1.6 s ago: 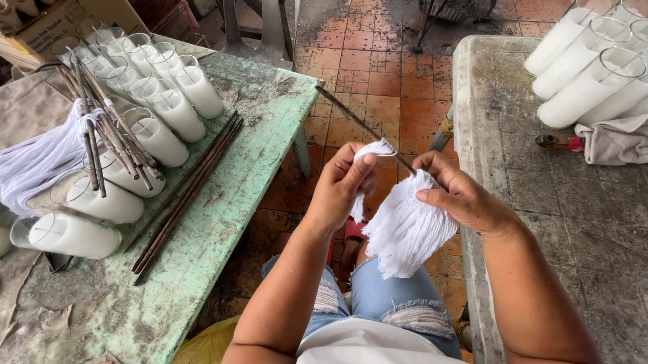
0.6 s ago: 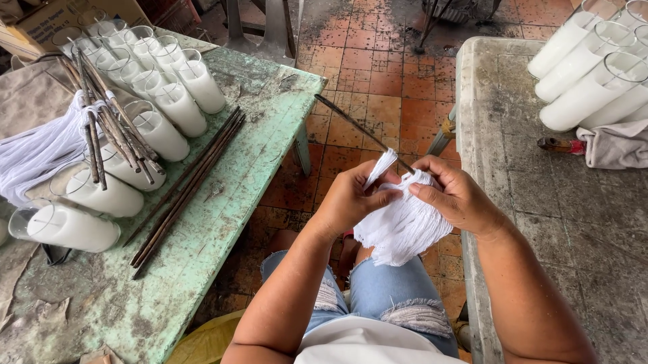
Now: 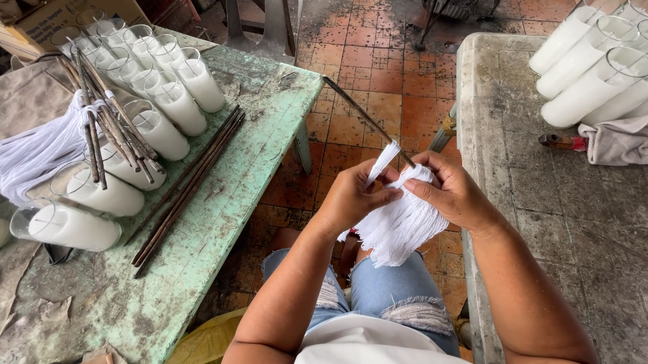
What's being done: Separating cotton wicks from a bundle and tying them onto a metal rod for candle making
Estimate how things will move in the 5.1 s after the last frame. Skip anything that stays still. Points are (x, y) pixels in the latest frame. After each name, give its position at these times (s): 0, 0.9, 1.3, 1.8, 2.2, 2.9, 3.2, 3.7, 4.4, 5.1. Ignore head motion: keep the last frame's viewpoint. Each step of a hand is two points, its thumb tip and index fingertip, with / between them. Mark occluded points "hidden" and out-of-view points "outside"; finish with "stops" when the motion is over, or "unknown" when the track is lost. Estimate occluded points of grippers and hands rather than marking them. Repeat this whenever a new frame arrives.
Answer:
dark metal rod: (401, 154) (407, 152) (408, 153) (410, 152) (408, 150) (398, 157) (408, 143) (373, 185) (390, 191) (406, 188)
large bundle of white cotton wicks: (401, 220) (404, 221) (407, 220) (408, 222) (406, 219) (410, 226) (408, 227) (398, 237) (405, 239) (415, 250)
small bunch of white cotton wicks: (375, 172) (374, 173) (377, 172) (379, 176) (383, 173) (340, 148) (340, 159) (347, 182) (364, 203) (354, 191)
left hand: (401, 193)/(397, 179) (397, 183)/(394, 186) (395, 182)/(394, 188) (407, 189)/(401, 189) (405, 183)/(401, 185) (346, 151)/(353, 155) (315, 191)/(316, 195) (318, 167)/(321, 140) (366, 155)/(391, 166) (333, 184)/(343, 172)
right hand: (407, 187)/(405, 178) (404, 185)/(408, 185) (409, 184)/(417, 192) (410, 183)/(417, 192) (406, 184)/(412, 182) (405, 188)/(405, 185) (420, 170)/(423, 177) (391, 195)/(390, 200) (385, 204)/(390, 194) (424, 177)/(383, 176)

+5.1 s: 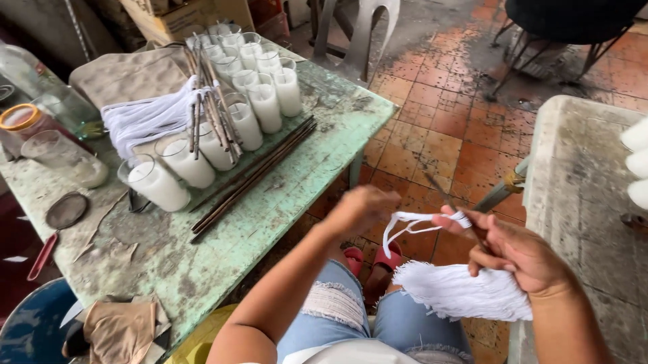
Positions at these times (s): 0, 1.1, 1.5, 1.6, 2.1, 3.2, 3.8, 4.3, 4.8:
dark metal rod: (470, 227) (496, 229) (499, 230) (498, 231) (507, 234) (531, 229) (538, 222) (503, 228) (502, 224)
large bundle of white cotton wicks: (466, 290) (488, 293) (489, 293) (489, 294) (494, 298) (503, 295) (508, 292) (493, 294) (488, 287)
small bunch of white cotton wicks: (415, 217) (469, 226) (480, 236) (476, 237) (481, 232) (497, 232) (497, 231) (460, 235) (90, 28)
dark metal rod: hidden hidden (316, 139) (310, 124) (355, 121) (393, 192) (486, 200) (489, 214) outside
left hand: (388, 208)/(401, 200) (243, 179)/(237, 178) (280, 180)/(288, 168) (315, 159)/(320, 156) (388, 144)/(386, 138) (419, 195)/(415, 190) (353, 187)/(368, 193) (385, 249)/(398, 232) outside
right hand: (493, 221)/(446, 211) (527, 208)/(477, 197) (530, 208)/(474, 204) (531, 208)/(474, 206) (567, 203)/(484, 208) (625, 197)/(508, 196) (550, 203)/(505, 195) (506, 216)/(474, 201) (505, 215)/(487, 187)

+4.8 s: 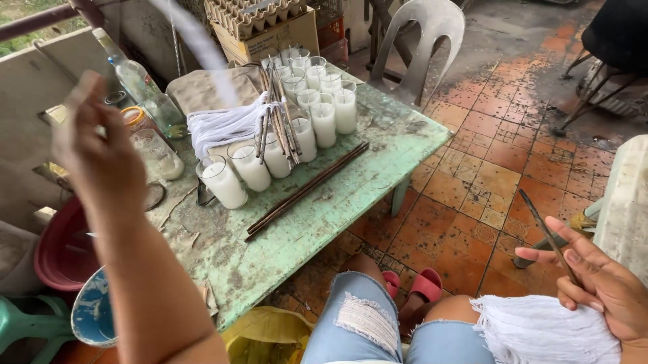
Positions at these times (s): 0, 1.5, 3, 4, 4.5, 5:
dark metal rod: (563, 261) (566, 249) (547, 204) (570, 210) (565, 206) (565, 210)
large bundle of white cotton wicks: (542, 329) (560, 333) (539, 301) (528, 290) stops
small bunch of white cotton wicks: (197, 42) (235, 117) stops
dark metal rod: (101, 129) (268, 118) stops
right hand: (568, 251)/(549, 219) (571, 260)/(552, 226) (561, 255)/(558, 244) (551, 253)/(552, 257) (543, 254)/(545, 257) (543, 255)/(543, 250)

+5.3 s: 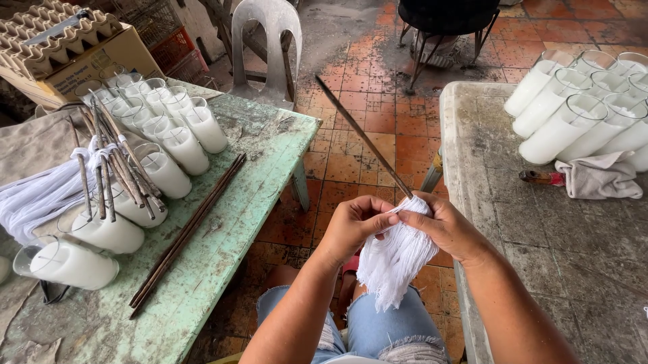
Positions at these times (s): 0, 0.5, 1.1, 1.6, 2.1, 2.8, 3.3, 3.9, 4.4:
small bunch of white cotton wicks: hidden (371, 188) (369, 190) (363, 185) (351, 186) (354, 188) (373, 204) (345, 183) (365, 183)
left hand: (398, 215)/(393, 211) (395, 217)/(388, 207) (384, 207)/(384, 209) (376, 196)/(378, 196) (359, 187)/(363, 191) (368, 187)/(372, 192) (394, 213)/(388, 213) (349, 180)/(354, 181) (369, 190)/(367, 192)
right hand: (401, 218)/(401, 216) (400, 215)/(398, 217) (399, 217)/(399, 216) (396, 221)/(400, 223) (396, 220)/(400, 222) (400, 219)/(402, 217) (398, 222)/(403, 225) (397, 223)/(407, 228) (401, 214)/(400, 213)

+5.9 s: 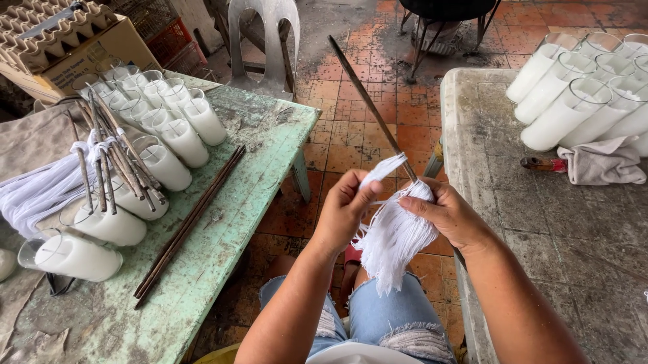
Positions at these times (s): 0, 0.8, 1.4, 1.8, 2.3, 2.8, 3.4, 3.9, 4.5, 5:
dark metal rod: (396, 149) (392, 148) (391, 150) (384, 158) (371, 157) (369, 169) (381, 162) (387, 158) (379, 166) (386, 161)
large bundle of white cotton wicks: (397, 236) (395, 233) (393, 233) (392, 236) (406, 246) (408, 246) (392, 242) (399, 242) (396, 239) (393, 238)
small bunch of white cotton wicks: (371, 179) (373, 184) (366, 178) (354, 173) (343, 183) (361, 195) (363, 195) (363, 191) (364, 190) (367, 187)
left hand: (377, 184)/(377, 186) (385, 192)/(381, 201) (378, 181)/(380, 187) (358, 172)/(363, 177) (360, 186)/(356, 179) (391, 207)/(392, 200) (384, 204)/(382, 205) (386, 198)/(384, 192) (386, 202)/(379, 207) (393, 197)/(387, 197)
right hand: (398, 203)/(398, 201) (394, 195)/(393, 183) (394, 202)/(395, 200) (393, 204)/(394, 202) (407, 215)/(404, 204) (418, 223)/(418, 201) (403, 211)/(401, 204) (407, 210)/(404, 193) (406, 213)/(404, 200) (402, 213)/(403, 183)

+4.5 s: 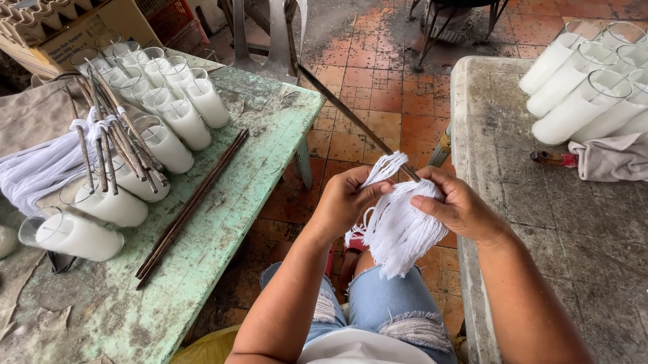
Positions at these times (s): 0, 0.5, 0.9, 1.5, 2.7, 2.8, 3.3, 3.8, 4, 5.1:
dark metal rod: (389, 153) (397, 147) (409, 140) (407, 145) (400, 141) (399, 144) (406, 142) (409, 144) (410, 144) (394, 146)
small bunch of white cotton wicks: (373, 177) (377, 174) (376, 175) (383, 174) (383, 174) (386, 182) stops
left hand: (395, 190)/(387, 195) (403, 185)/(396, 185) (403, 187)/(394, 183) (401, 181)/(394, 186) (407, 202)/(403, 191) (411, 205)/(408, 192) (398, 186)/(390, 184) (400, 186)/(392, 191) (396, 186)/(391, 188) (408, 210)/(403, 197)
right hand: (414, 202)/(413, 189) (411, 202)/(413, 171) (420, 189)/(417, 180) (413, 193)/(413, 191) (415, 202)/(415, 186) (414, 204)/(414, 181) (415, 197)/(414, 186) (416, 192)/(413, 180) (417, 192)/(417, 188) (410, 209)/(412, 185)

